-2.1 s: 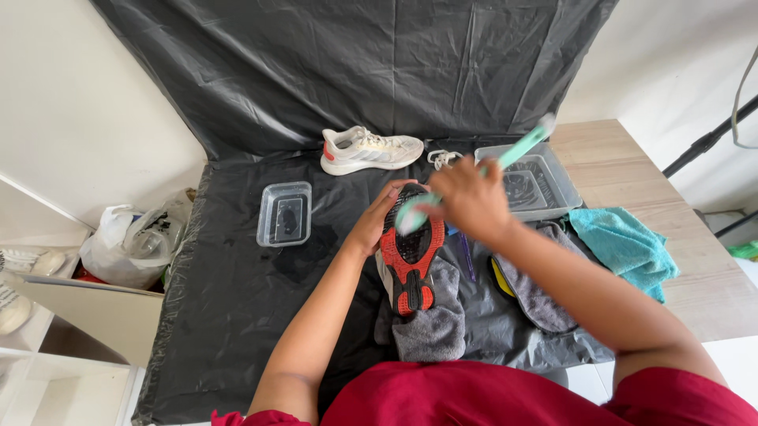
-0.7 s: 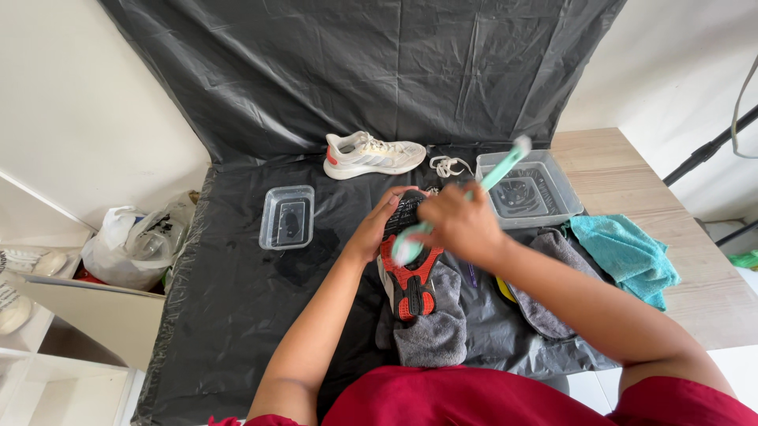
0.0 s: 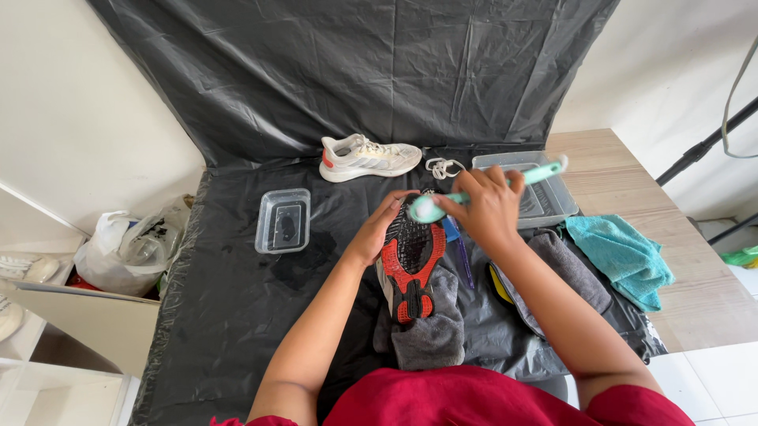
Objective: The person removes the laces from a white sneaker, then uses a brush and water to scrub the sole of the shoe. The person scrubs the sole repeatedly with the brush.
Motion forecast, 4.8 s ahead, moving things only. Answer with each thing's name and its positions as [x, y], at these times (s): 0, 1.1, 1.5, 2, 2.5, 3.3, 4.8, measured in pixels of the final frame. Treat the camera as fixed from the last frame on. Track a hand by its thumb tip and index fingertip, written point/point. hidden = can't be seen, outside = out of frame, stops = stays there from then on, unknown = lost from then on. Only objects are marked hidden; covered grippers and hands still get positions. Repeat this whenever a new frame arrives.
mint green scrub brush: [488, 189] [489, 189] [491, 200] [490, 198] [479, 174] [491, 165] [495, 184]
right hand: [436, 206]/[463, 201] [445, 198]/[467, 204] [452, 205]/[473, 213] [444, 210]/[467, 213] [426, 193]/[439, 199] [438, 184]/[452, 186] [436, 204]/[452, 204]

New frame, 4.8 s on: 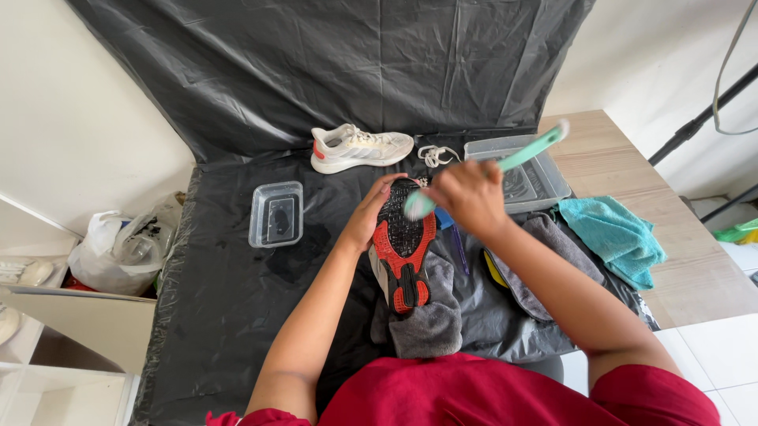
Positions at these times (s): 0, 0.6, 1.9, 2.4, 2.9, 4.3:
mint green scrub brush: [486, 172] [486, 186] [482, 167] [482, 171] [490, 180] [479, 190]
right hand: [427, 194]/[443, 193] [430, 203]/[443, 207] [426, 188]/[443, 188] [426, 193]/[445, 193] [436, 204]/[454, 205] [430, 233]/[449, 231]

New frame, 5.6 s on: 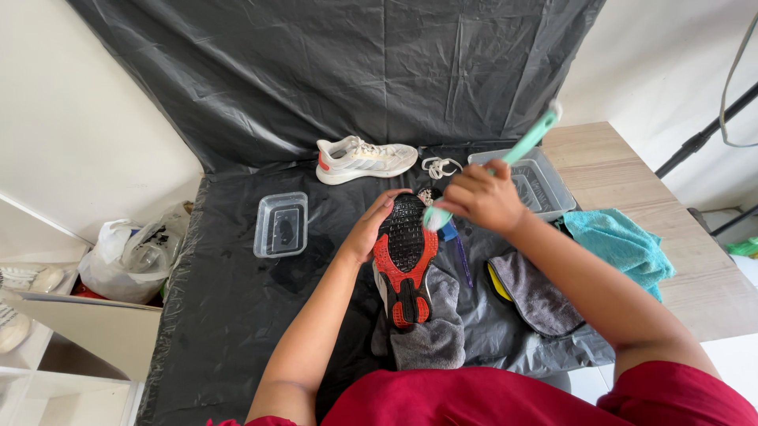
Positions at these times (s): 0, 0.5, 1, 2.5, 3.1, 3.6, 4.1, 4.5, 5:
mint green scrub brush: [494, 170] [481, 203] [445, 221] [411, 218] [421, 203] [417, 204] [446, 165] [440, 173] [414, 223]
left hand: [395, 209]/[412, 199] [390, 210]/[408, 199] [404, 208]/[421, 186] [400, 195]/[415, 186] [398, 201]/[413, 193] [399, 199]/[415, 191] [400, 196]/[412, 186] [400, 198]/[414, 194] [393, 196]/[410, 188]
right hand: [436, 213]/[457, 204] [427, 241]/[449, 237] [398, 260]/[415, 259] [384, 261]/[389, 264] [385, 237]/[401, 247] [383, 247]/[390, 247] [391, 209]/[408, 204] [386, 213]/[396, 209] [376, 265]/[386, 263]

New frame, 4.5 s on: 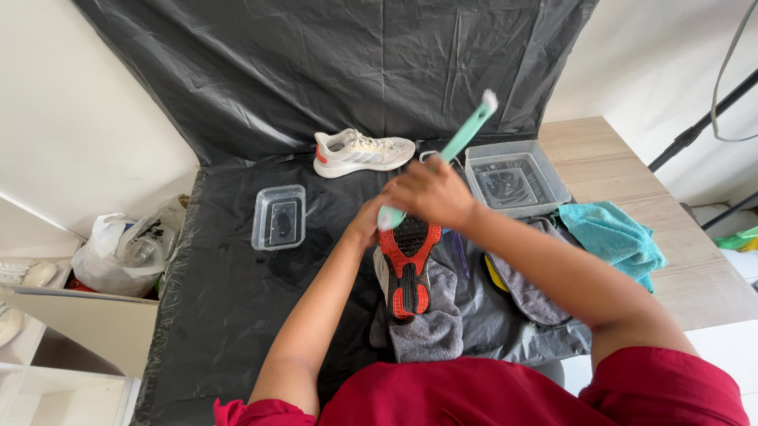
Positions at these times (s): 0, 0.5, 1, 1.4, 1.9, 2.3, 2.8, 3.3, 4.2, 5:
mint green scrub brush: [439, 163] [413, 213] [464, 199] [475, 198] [493, 194] [508, 216] [551, 181] [552, 183] [560, 186] [457, 191]
left hand: [399, 188]/[412, 185] [392, 187]/[409, 179] [392, 190]/[409, 184] [404, 205]/[414, 188] [413, 206]/[426, 190] [393, 194]/[404, 176] [412, 209]/[424, 188] [409, 207]/[421, 186] [409, 205]/[422, 183] [407, 190]/[423, 179]
right hand: [386, 203]/[395, 199] [375, 255]/[386, 253] [419, 235]/[430, 236] [428, 223]/[440, 227] [435, 208]/[453, 211] [468, 227]/[482, 230] [502, 191]/[519, 190] [507, 183]/[523, 185] [514, 179]/[526, 185] [409, 233]/[418, 226]

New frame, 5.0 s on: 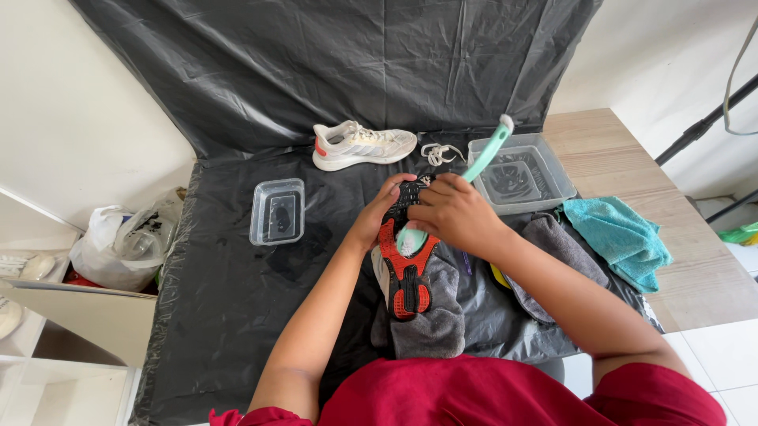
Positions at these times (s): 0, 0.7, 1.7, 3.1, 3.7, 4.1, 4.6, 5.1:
mint green scrub brush: [458, 186] [445, 197] [418, 199] [417, 195] [410, 207] [411, 220] [448, 170] [464, 158]
right hand: [408, 229]/[418, 222] [400, 240]/[414, 240] [385, 240]/[385, 246] [381, 244]/[392, 241] [371, 263]/[381, 253] [375, 277]/[388, 264] [395, 212]/[405, 210] [410, 189]/[426, 188]

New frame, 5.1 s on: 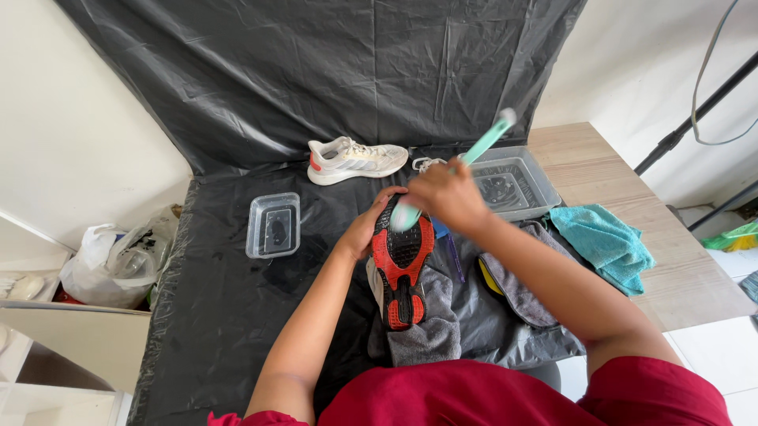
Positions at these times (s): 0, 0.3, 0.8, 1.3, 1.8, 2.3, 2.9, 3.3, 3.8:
mint green scrub brush: [452, 172] [433, 218] [427, 228] [434, 182] [462, 165] [455, 173] [445, 215] [454, 226] [466, 209]
right hand: [402, 202]/[417, 201] [386, 258]/[399, 254] [381, 266]/[396, 263] [382, 214]/[391, 211] [409, 186]/[426, 187] [402, 200]/[422, 200] [402, 257]/[417, 249] [406, 272]/[422, 263] [414, 246]/[430, 243]

